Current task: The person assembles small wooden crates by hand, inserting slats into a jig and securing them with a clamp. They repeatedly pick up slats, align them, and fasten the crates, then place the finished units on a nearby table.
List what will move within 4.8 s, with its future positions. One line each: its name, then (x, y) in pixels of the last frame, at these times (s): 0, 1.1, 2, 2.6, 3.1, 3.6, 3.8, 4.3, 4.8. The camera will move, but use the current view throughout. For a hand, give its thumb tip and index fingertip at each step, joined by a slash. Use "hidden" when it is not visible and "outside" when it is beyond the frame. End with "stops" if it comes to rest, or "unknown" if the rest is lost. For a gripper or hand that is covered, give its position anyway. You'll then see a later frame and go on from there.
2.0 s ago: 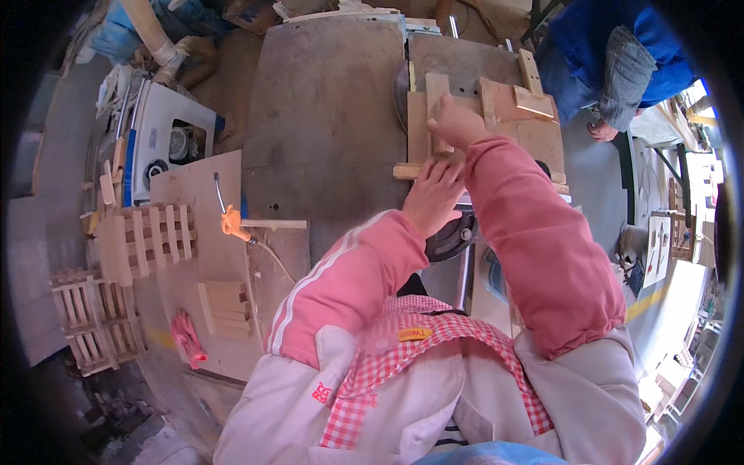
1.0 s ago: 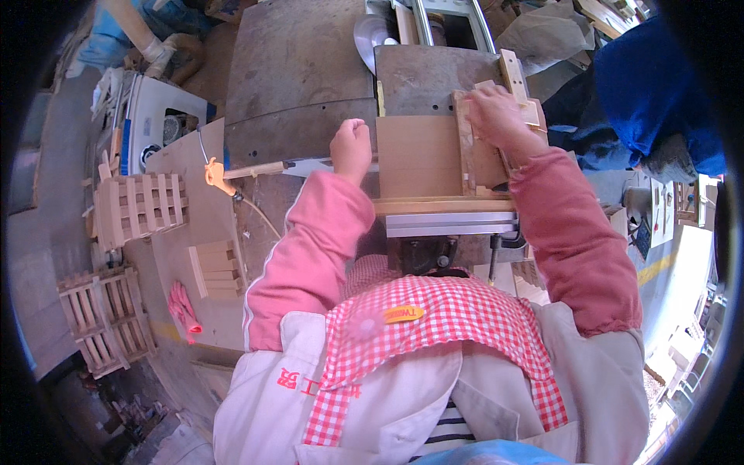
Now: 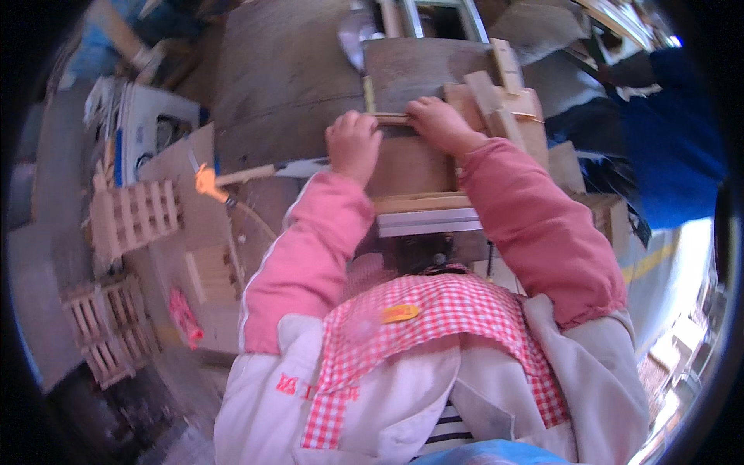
bundle of thin wooden slats: (401, 126) (402, 137) (399, 140) (400, 148) (397, 128) (394, 145) (395, 146) (401, 147) (401, 144)
left hand: (377, 133)/(373, 125) (386, 148)/(381, 140) (387, 183)/(383, 176) (341, 130)/(345, 127) (379, 165)/(375, 148) (359, 146)/(347, 132) (319, 130)/(340, 117) (335, 133)/(349, 125) (372, 168)/(368, 163)
right hand: (411, 125)/(408, 119) (412, 140)/(408, 129) (410, 150)/(404, 129) (416, 152)/(409, 134) (413, 130)/(411, 120) (413, 156)/(406, 135) (417, 158)/(407, 135) (418, 159)/(410, 138) (414, 151)/(412, 135)

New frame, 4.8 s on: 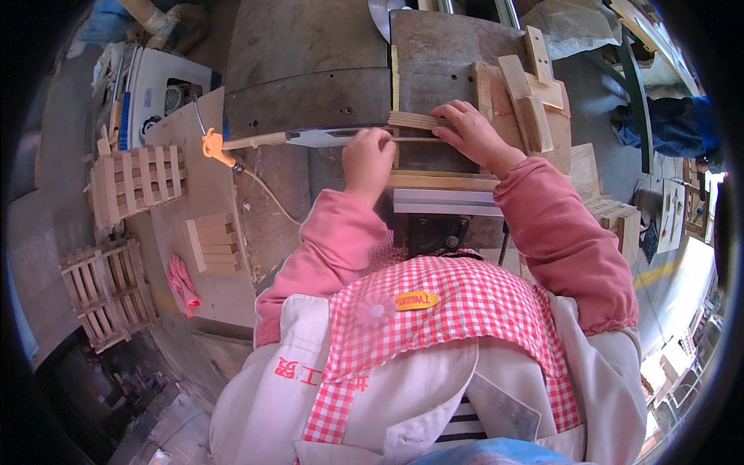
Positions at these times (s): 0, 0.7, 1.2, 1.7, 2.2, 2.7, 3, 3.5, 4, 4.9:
bundle of thin wooden slats: (423, 122) (421, 103) (424, 100) (427, 100) (419, 102) (415, 102) (412, 106) (420, 106) (410, 145) (214, 237)
left hand: (390, 143)/(386, 137) (397, 120)/(391, 102) (398, 111)/(395, 98) (404, 119)/(401, 105) (403, 112)/(398, 98) (406, 150)/(402, 137) (384, 112)/(380, 101) (391, 83)/(399, 74) (382, 165)/(373, 149) (220, 254)/(221, 250)
right hand: (437, 131)/(436, 113) (435, 105)/(432, 93) (433, 100)/(434, 94) (440, 106)/(431, 89) (431, 109)/(427, 91) (430, 108)/(425, 90) (430, 117)/(426, 96) (441, 119)/(436, 98) (439, 138)/(424, 115) (462, 149)/(464, 146)

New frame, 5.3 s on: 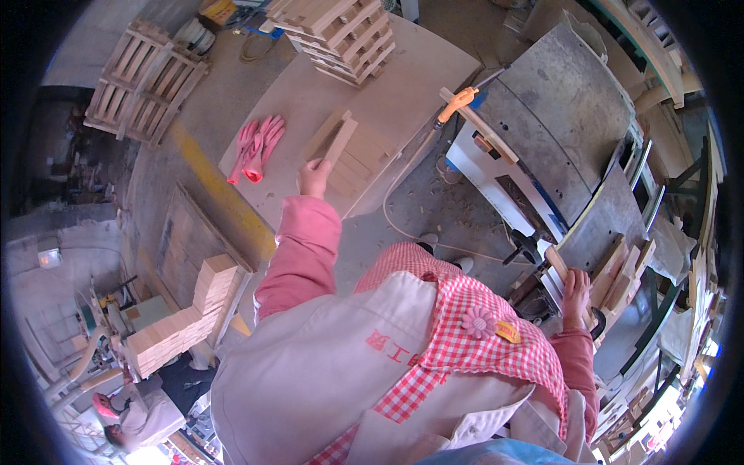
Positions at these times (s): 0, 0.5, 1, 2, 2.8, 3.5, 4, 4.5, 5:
bundle of thin wooden slats: hidden hidden hidden hidden hidden (539, 368) (539, 367) (540, 377) (578, 360)
left hand: (328, 161)/(324, 160) (330, 181)/(323, 185) (326, 170)/(295, 145) (324, 160)/(311, 125) (359, 107)/(359, 77) (553, 262)/(572, 255) (553, 262)/(568, 254) (552, 263)/(567, 256) (552, 267)/(563, 259)
right hand: (572, 273)/(571, 272) (572, 274)/(571, 272) (572, 275)/(571, 274) (571, 276)/(570, 276) (575, 267)/(587, 262) (534, 392)/(522, 392) (537, 389)/(532, 384) (531, 403)/(528, 401) (563, 376)/(564, 382)

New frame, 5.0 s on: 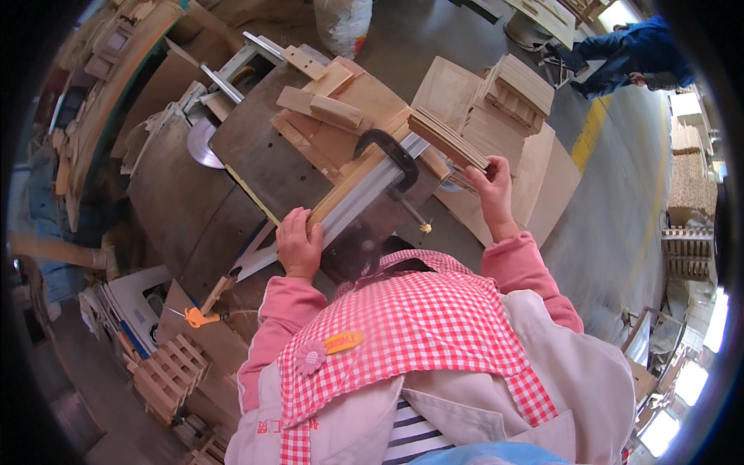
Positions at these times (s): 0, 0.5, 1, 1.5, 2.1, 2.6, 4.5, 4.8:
bundle of thin wooden slats: (449, 141) (432, 130) (348, 192) (365, 192) (380, 159) (373, 165) (294, 200) (291, 191)
orange air blow gun: (198, 317) (198, 317) (198, 317) (202, 320) (232, 254) (226, 260) (198, 318) (198, 318)
left hand: (316, 226)/(307, 212) (323, 215)/(314, 196) (356, 192)/(364, 176) (215, 316)/(205, 329) (246, 265)/(235, 257) (239, 263)/(229, 267) (331, 219)/(319, 210) (331, 220)/(318, 212)
right hand: (468, 168)/(480, 159) (468, 160)/(463, 155) (368, 235)/(353, 220) (380, 215)/(379, 219) (385, 183)/(380, 188) (379, 190)/(374, 191) (298, 183)/(291, 179) (288, 174)/(283, 171)

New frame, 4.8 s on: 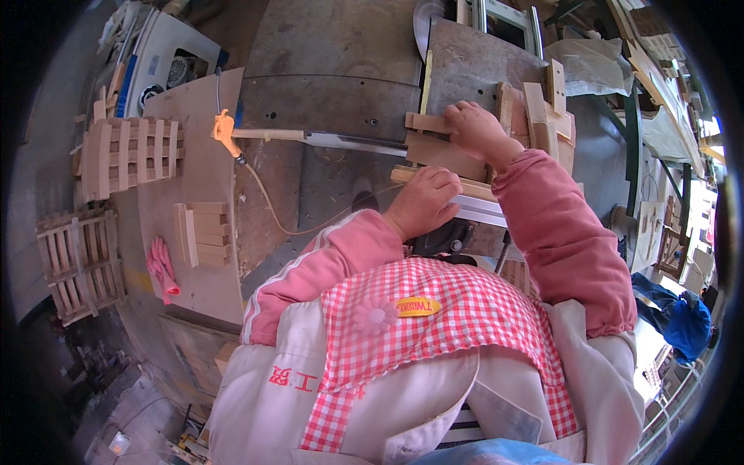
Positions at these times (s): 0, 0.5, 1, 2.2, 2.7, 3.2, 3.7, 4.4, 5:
wooden push block with handle: (541, 124) (541, 124) (541, 124) (541, 124) (538, 128) (539, 127) (493, 97) (461, 115) (452, 120)
left hand: (455, 207)/(457, 192) (456, 208)/(457, 194) (457, 209)/(458, 194) (403, 116)/(401, 119) (398, 103)/(393, 99) (407, 91)/(405, 90) (412, 93)/(408, 84) stops
right hand: (456, 129)/(453, 121) (460, 120)/(454, 112) (459, 100)/(456, 97) (554, 125)/(553, 111) (541, 131)/(554, 117) (539, 134)/(548, 117) (489, 94)/(496, 84) (457, 105)/(469, 105) (443, 115)/(459, 110)

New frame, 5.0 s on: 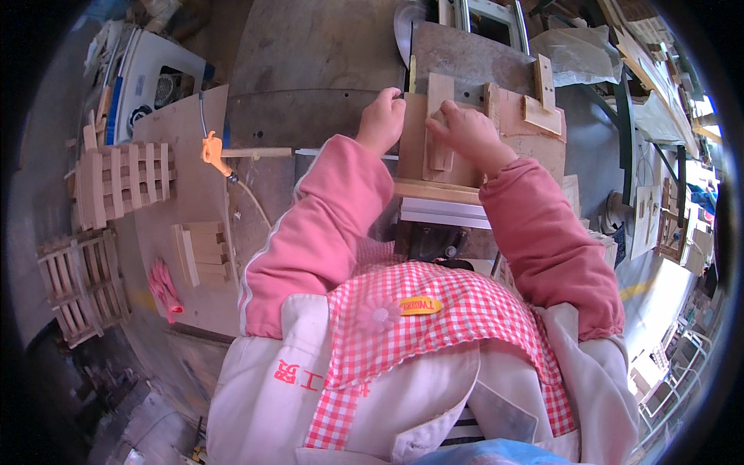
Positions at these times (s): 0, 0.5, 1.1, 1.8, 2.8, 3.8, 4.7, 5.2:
wooden push block with handle: (439, 126) (440, 128) (439, 129) (439, 125) (442, 89) (443, 51) (445, 33) (442, 75)
bundle of thin wooden slats: (422, 138) (422, 138) (422, 138) (423, 135) (424, 104) (428, 71) (429, 51) (423, 91)
sliding saw table with clamped wooden jig: (478, 121) (478, 121) (478, 121) (480, 120) (482, 89) (482, 54) (482, 35) (482, 75)
left hand: (400, 101)/(395, 94) (396, 121)/(396, 122) (398, 147)/(394, 137) (445, 229)/(455, 196) (451, 193)/(465, 160) (457, 147)/(467, 116) (460, 122)/(468, 92) (452, 178)/(465, 146)
right hand: (430, 121)/(446, 114) (432, 113)/(442, 118) (435, 120)/(445, 121) (431, 133)/(449, 117) (434, 93)/(451, 80) (436, 55)/(454, 45) (436, 37)/(453, 26) (433, 82)/(451, 70)

